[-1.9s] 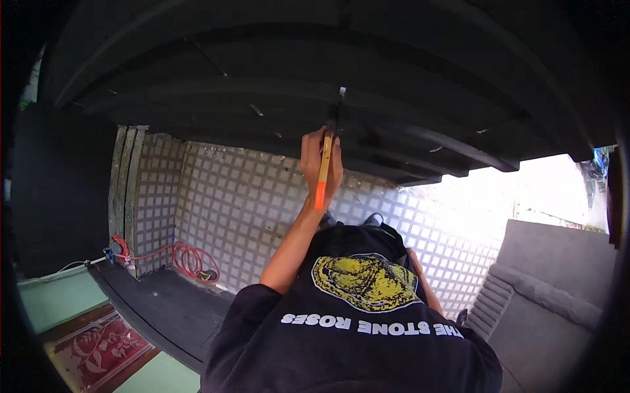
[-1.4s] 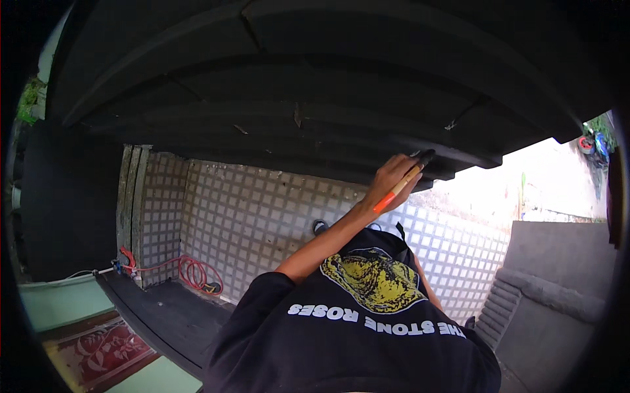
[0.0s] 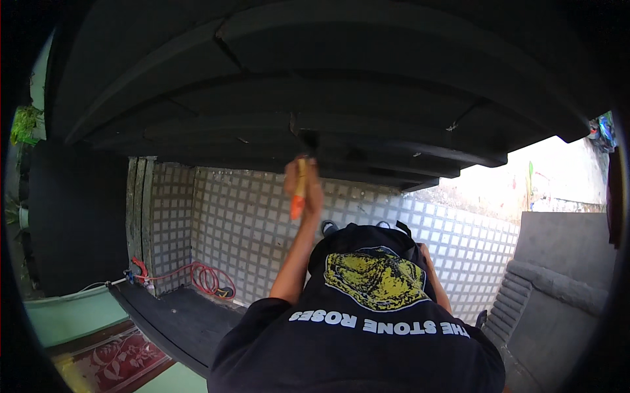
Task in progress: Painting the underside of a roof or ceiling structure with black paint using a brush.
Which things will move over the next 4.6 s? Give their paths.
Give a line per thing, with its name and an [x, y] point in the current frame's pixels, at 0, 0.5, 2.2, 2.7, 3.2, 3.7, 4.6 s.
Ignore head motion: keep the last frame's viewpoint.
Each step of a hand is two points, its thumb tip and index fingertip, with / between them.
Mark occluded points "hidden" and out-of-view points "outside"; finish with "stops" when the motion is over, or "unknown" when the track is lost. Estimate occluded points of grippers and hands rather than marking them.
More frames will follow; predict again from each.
wooden paintbrush with orange-tipped handle: [302, 172] [320, 175] [318, 185] [322, 181] [323, 179] [319, 186] [331, 174]
left hand: [309, 164]/[305, 164] [337, 166]/[333, 162] [323, 174]/[315, 169] [325, 172]/[318, 167] [328, 169]/[316, 164] [323, 171]/[313, 169] [334, 159]/[325, 160]

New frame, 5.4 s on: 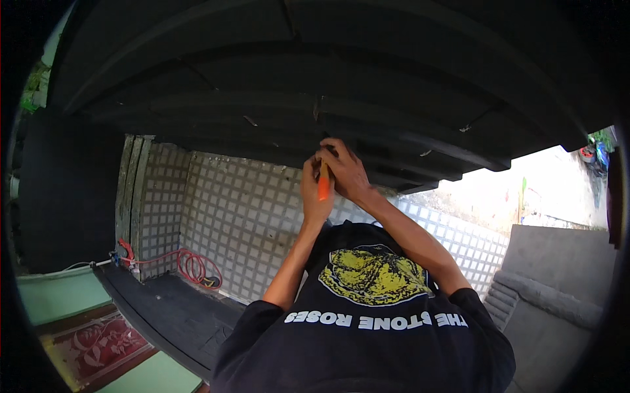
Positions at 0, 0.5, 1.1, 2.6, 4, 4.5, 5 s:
wooden paintbrush with orange-tipped handle: [324, 168] [411, 189] [376, 193] [462, 196] [491, 209] [395, 181] [444, 188]
left hand: [331, 173]/[322, 162] [344, 186]/[340, 163] [342, 167]/[337, 145] unknown
right hand: [326, 169]/[320, 156] [409, 172]/[414, 165] [381, 175]/[387, 167] [459, 184]/[472, 178] [489, 198]/[498, 193] [394, 166]/[401, 151] [439, 177]/[447, 167]

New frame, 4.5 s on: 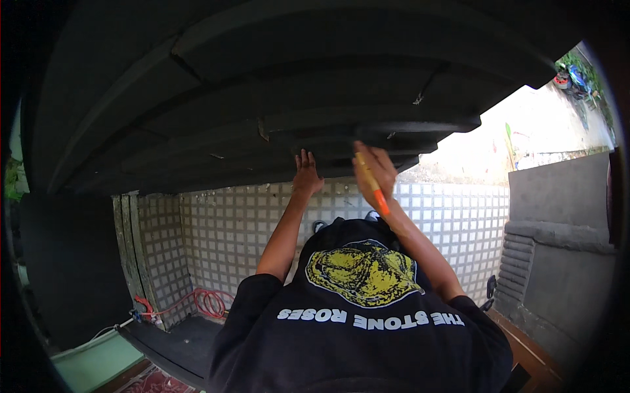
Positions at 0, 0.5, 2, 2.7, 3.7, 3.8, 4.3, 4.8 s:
wooden paintbrush with orange-tipped handle: [367, 172] [420, 163] [333, 167] [386, 159] [379, 173] [395, 188] [384, 173] [374, 162]
left hand: [322, 178]/[309, 152] [320, 178]/[308, 153] [328, 177]/[316, 150] [324, 181]/[314, 153] [326, 177]/[317, 154] [316, 198]/[306, 183] [313, 270]/[311, 273] [313, 249]/[309, 249]
right hand: [362, 157]/[364, 141] [413, 153]/[417, 141] [323, 160]/[317, 144] [372, 153]/[375, 139] [371, 174]/[371, 164] [390, 188]/[391, 184] [415, 231]/[418, 236] [370, 171]/[369, 169]

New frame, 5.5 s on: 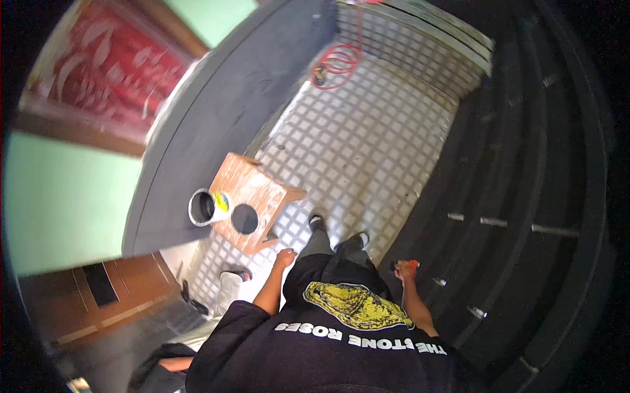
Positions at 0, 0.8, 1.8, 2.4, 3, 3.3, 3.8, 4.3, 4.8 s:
wooden paintbrush with orange-tipped handle: [404, 265] [367, 185] [263, 221] [255, 219] [253, 220] [257, 220] [249, 225] [262, 229] [251, 234]
left hand: [291, 251]/[290, 252] [274, 261]/[275, 261] [256, 233]/[264, 230] [252, 236]/[263, 232] [255, 232]/[261, 232] [255, 232]/[261, 232] [248, 228]/[252, 230] stops
right hand: [394, 258]/[394, 259] [358, 190]/[362, 188] [261, 220]/[260, 218] [254, 224]/[254, 221] [252, 226]/[253, 224] [257, 221]/[256, 218] [249, 228]/[248, 226] [265, 230]/[262, 228] [252, 233]/[249, 233]

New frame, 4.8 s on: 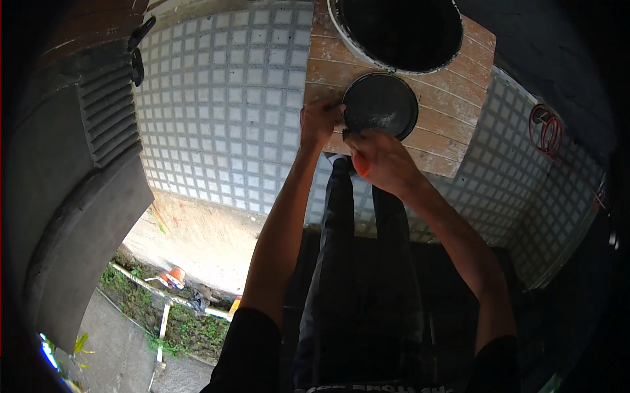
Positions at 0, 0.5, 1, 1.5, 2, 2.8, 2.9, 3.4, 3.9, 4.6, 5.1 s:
wooden paintbrush with orange-tipped handle: [355, 153] [382, 163] [374, 167] [378, 166] [426, 163] [328, 296] [313, 277] [339, 312] outside [388, 371] [367, 367]
left hand: [343, 107]/[339, 112] [342, 108]/[339, 112] [342, 105]/[340, 111] [342, 107]/[339, 112] [338, 107]/[332, 110] [265, 200]/[269, 193] [267, 170]/[268, 167] [447, 193]/[442, 187] [457, 241]/[456, 233] [477, 239]/[475, 232] [474, 240]/[473, 234]
right hand: [358, 156]/[352, 144] [380, 168]/[383, 160] [373, 170]/[374, 158] [379, 166]/[378, 148] [428, 165]/[426, 149] [335, 294]/[337, 297] [309, 277]/[313, 277] [339, 313]/[338, 312] outside [391, 370]/[385, 376] [368, 367]/[360, 373]

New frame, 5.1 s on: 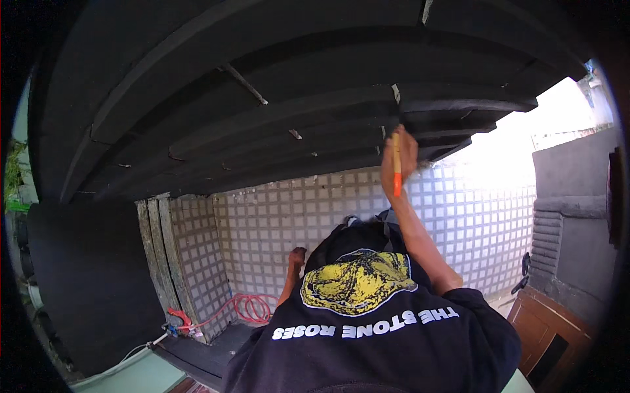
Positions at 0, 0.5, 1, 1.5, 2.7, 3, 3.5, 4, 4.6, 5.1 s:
wooden paintbrush with orange-tipped handle: [397, 153] [404, 148] [400, 152] [389, 148] [394, 146] [340, 157] [343, 153] [388, 137] [392, 149] [410, 145]
left hand: [305, 249]/[305, 247] [306, 255]/[307, 252] [306, 246]/[306, 243] [312, 250]/[311, 246] [303, 245]/[303, 244] [293, 226]/[293, 229] [290, 234]/[290, 233] [292, 231]/[294, 231] [293, 228]/[294, 225] [294, 227]/[295, 224]
right hand: [387, 141]/[396, 127] [393, 137]/[399, 124] [389, 140]/[394, 128] [381, 134]/[387, 121] [379, 134]/[387, 117] [339, 144]/[336, 132] [341, 139]/[342, 124] [381, 131]/[385, 121] [384, 137]/[391, 122] [405, 139]/[414, 126]

